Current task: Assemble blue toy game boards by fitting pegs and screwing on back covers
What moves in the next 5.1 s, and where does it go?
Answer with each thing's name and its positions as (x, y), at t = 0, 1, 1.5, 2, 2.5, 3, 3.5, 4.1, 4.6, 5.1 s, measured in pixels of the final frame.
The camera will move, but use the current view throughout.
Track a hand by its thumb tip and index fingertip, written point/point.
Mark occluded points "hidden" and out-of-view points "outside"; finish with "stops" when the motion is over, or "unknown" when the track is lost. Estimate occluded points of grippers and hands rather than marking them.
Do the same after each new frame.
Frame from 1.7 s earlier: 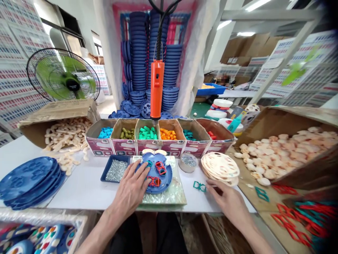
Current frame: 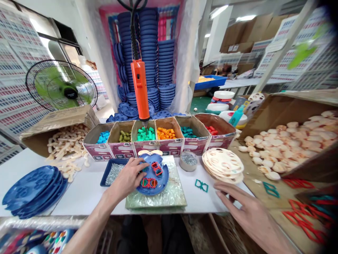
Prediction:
small cream plastic piece: hidden hidden hidden hidden (193, 180) (144, 187) (128, 174) (133, 176) (135, 162) (138, 161)
small cream plastic piece: hidden hidden hidden (248, 150) (201, 192) (182, 183) (168, 162) (167, 164) stops
left hand: (145, 172)/(151, 165) (145, 184)/(149, 171) unknown
right hand: (220, 195)/(214, 188) (259, 161)/(259, 157) (249, 160)/(253, 156) (246, 150)/(246, 147) (196, 184)/(188, 172) (182, 180)/(176, 179) (163, 164)/(159, 159) (162, 166)/(155, 161) (162, 182)/(156, 167) (163, 191)/(157, 186)

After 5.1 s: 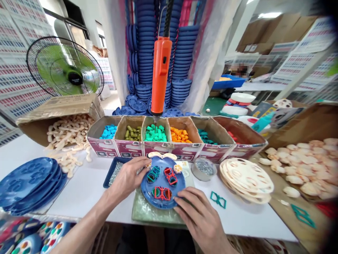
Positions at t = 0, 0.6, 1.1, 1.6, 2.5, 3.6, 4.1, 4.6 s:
blue oval back cover: (24, 180) (24, 180) (24, 180) (15, 178) (165, 200) (161, 172) (157, 170) (159, 179)
left hand: (149, 168)/(154, 163) (149, 167)/(155, 165) (85, 179)/(91, 171) outside/(7, 194) (147, 190)/(143, 201) (144, 198)/(144, 185) (143, 199)/(143, 184) (154, 212)/(145, 164)

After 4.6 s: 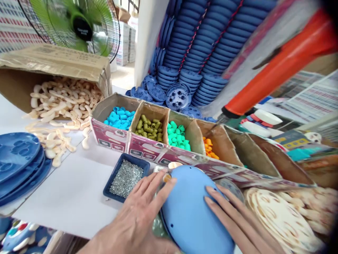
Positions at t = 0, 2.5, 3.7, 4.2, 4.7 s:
blue oval back cover: (195, 212) (188, 201) (193, 219) stops
left hand: outside/(174, 181) (183, 245)/(177, 189) (129, 177)/(130, 183) (137, 183)/(136, 184) (171, 200)/(175, 200)

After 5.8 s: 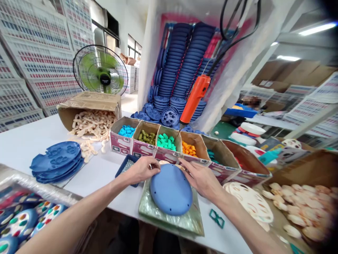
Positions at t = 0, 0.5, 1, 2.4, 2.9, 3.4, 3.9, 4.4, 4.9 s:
left hand: (159, 170)/(161, 171) (161, 171)/(161, 167) (132, 173)/(131, 176) (144, 171)/(141, 172) (150, 177)/(148, 179) (165, 197)/(157, 193) (175, 235)/(162, 222) (158, 196)/(157, 197) (153, 191)/(151, 194)
right hand: (183, 169)/(179, 159) (213, 184)/(205, 172) (211, 184)/(208, 187) (203, 183)/(198, 182) (186, 179)/(184, 179) (177, 200)/(172, 195) (170, 234)/(168, 235) (195, 225)/(196, 226) (198, 207)/(192, 207)

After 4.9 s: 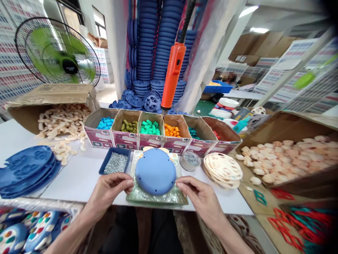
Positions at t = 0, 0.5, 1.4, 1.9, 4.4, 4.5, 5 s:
orange electric screwdriver: (173, 75) (173, 75) (173, 75) (173, 75) (173, 75) (154, 76) (166, 99)
left hand: (134, 181)/(133, 184) (135, 182)/(133, 184) (115, 162)/(118, 164) (115, 159)/(115, 164) (164, 180)/(172, 173) (164, 182)/(172, 173) (168, 192)/(173, 175)
right hand: (178, 184)/(175, 185) (174, 179)/(176, 180) (192, 157)/(189, 160) (190, 157)/(190, 159) (163, 104)/(180, 81) (152, 83)/(168, 61) (160, 99)/(167, 89)

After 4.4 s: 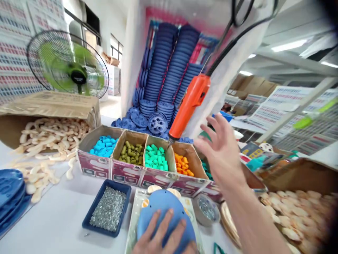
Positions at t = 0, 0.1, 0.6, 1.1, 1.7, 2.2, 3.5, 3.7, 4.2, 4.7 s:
orange electric screwdriver: (190, 107) (187, 110) (211, 145) (201, 155) (231, 155) (230, 176) (262, 249) (271, 245) (187, 164) (179, 168)
left hand: outside/(194, 244) outside/(193, 245) outside/(197, 250) stops
right hand: (191, 142)/(214, 116) (179, 114)/(200, 92) (195, 141)/(204, 128) (186, 156)/(194, 145) (215, 159)/(222, 148) (222, 182)/(227, 170) outside/(273, 252) outside/(298, 246) (173, 180)/(184, 154) (169, 182)/(177, 165)

